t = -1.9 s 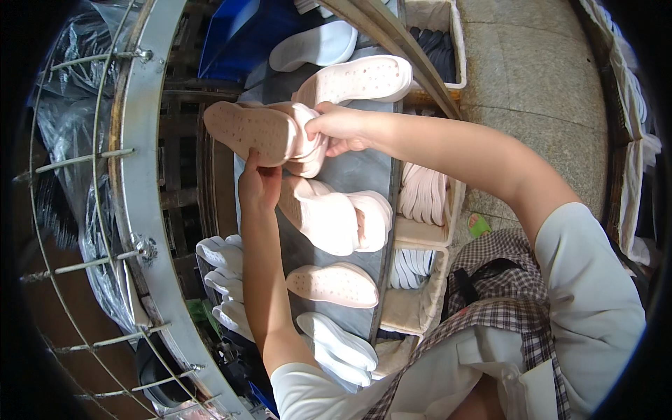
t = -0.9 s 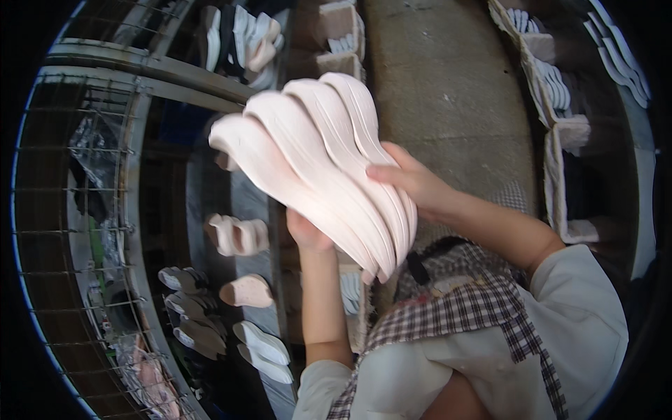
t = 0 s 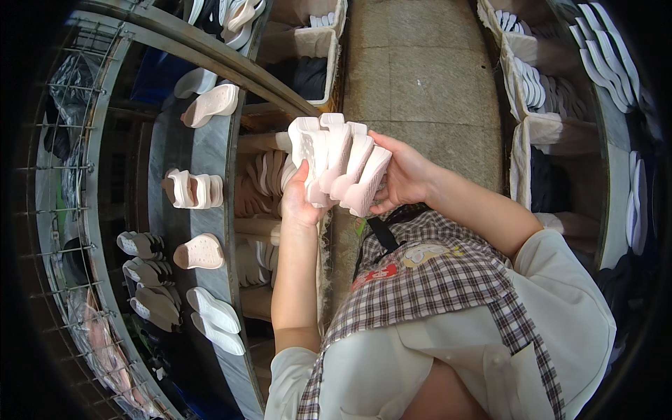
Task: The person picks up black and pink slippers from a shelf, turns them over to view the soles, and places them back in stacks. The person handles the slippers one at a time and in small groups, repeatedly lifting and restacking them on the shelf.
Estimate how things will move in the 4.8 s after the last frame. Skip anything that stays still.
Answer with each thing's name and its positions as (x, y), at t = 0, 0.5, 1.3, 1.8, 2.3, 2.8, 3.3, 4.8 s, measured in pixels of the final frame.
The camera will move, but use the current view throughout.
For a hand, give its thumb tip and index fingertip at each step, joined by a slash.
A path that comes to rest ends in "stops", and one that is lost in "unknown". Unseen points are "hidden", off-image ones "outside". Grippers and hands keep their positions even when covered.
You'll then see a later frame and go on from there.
stack of pink slipper soles: (338, 164) (325, 157) (336, 145) (314, 135) (290, 115) (290, 116) (291, 118) (297, 143)
left hand: (299, 158)/(324, 151) (289, 157)/(321, 141) (298, 129)/(323, 124) (286, 138)/(311, 124) (289, 151)/(297, 135) (292, 154)/(300, 138) (294, 154)/(304, 136) (309, 155)/(333, 143)
right hand: (373, 133)/(349, 161) (362, 129)/(343, 150) (371, 109)/(341, 139) (353, 119)/(341, 121) (354, 148)/(339, 95) (357, 151)/(346, 91) unknown

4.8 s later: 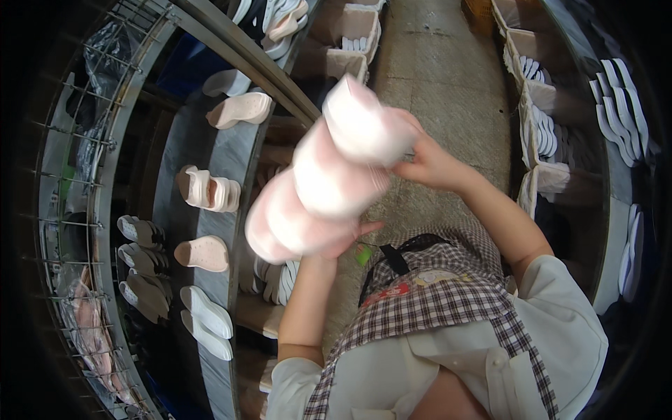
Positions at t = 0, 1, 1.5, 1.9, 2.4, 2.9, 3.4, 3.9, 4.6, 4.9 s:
stack of pink slipper soles: (326, 176) (333, 192) (330, 189) (343, 194) (348, 189) (359, 189) (348, 198) (246, 156) (213, 150) (213, 150)
left hand: (334, 189)/(357, 179) (311, 190)/(330, 177) (288, 211)/(326, 179) (289, 209)/(329, 176) (294, 204)/(318, 166) (291, 198)/(309, 169) (314, 190)/(302, 177) (241, 189)/(217, 166) (185, 212)/(188, 220) (192, 211)/(204, 198)
right hand: (392, 164)/(374, 119) (397, 154)/(369, 164) (444, 137)/(394, 138) (411, 186)/(384, 165) (426, 177)/(388, 164) (423, 183)/(383, 181) (395, 182)/(362, 185) (288, 142)/(268, 147) (277, 134)/(280, 134) (214, 166)/(191, 139)

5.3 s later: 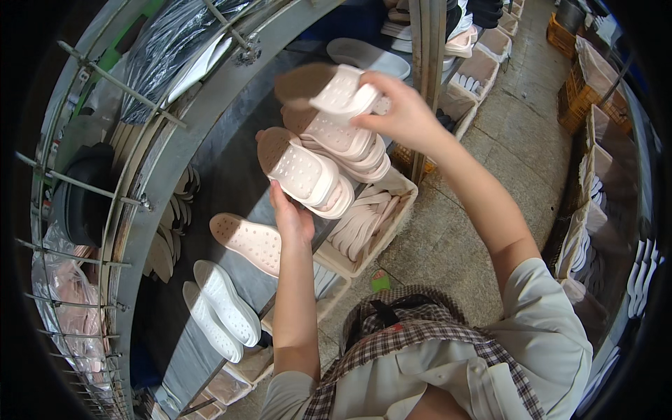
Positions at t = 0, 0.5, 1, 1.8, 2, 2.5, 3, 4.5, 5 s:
pink slipper sole: (328, 89) (376, 96) (365, 95) (369, 94) (369, 94) (369, 94) hidden hidden hidden
pink slipper sole: (252, 243) (252, 243) (252, 243) (256, 244) (252, 241) (264, 237) (271, 239) stops
stack of white slipper soles with black treads: (161, 255) (161, 255) (161, 255) (161, 255) (161, 255) (161, 255) (161, 255) (148, 243) (148, 245)
left hand: (273, 182)/(282, 174) (279, 178)/(285, 172) (268, 191)/(260, 189) (255, 247)/(244, 231) (247, 243)/(244, 228) (257, 235)/(255, 218) (212, 272)/(192, 259) (162, 251)/(168, 257) (158, 258)/(166, 255)
right hand: (358, 123)/(362, 86) (412, 129)/(414, 106) (387, 128)/(404, 82) (373, 292)/(371, 291) (380, 333)/(378, 330) (393, 363)/(390, 356) (385, 392)/(384, 384) (326, 382)/(329, 375) (325, 383)/(329, 375)

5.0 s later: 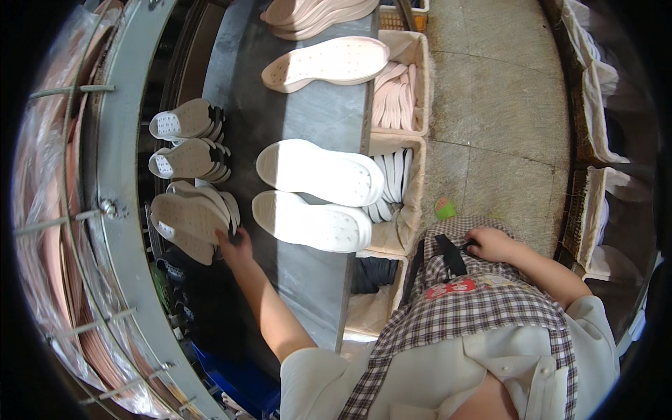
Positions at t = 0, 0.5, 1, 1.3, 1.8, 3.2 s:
stack of white slipper soles with black treads: (194, 215) (328, 333) (428, 341) (448, 330) (445, 350) (468, 314)
left hand: (214, 231)/(223, 227) (364, 365)/(360, 350) (412, 354)/(395, 330) (434, 339)/(428, 303) (431, 338)/(437, 312) (466, 301)/(473, 284)
right hand: (470, 251)/(468, 240) (392, 300)/(383, 283) (456, 324)/(440, 292) (477, 328)/(477, 277) (493, 364)/(494, 297) (499, 290)/(479, 311)

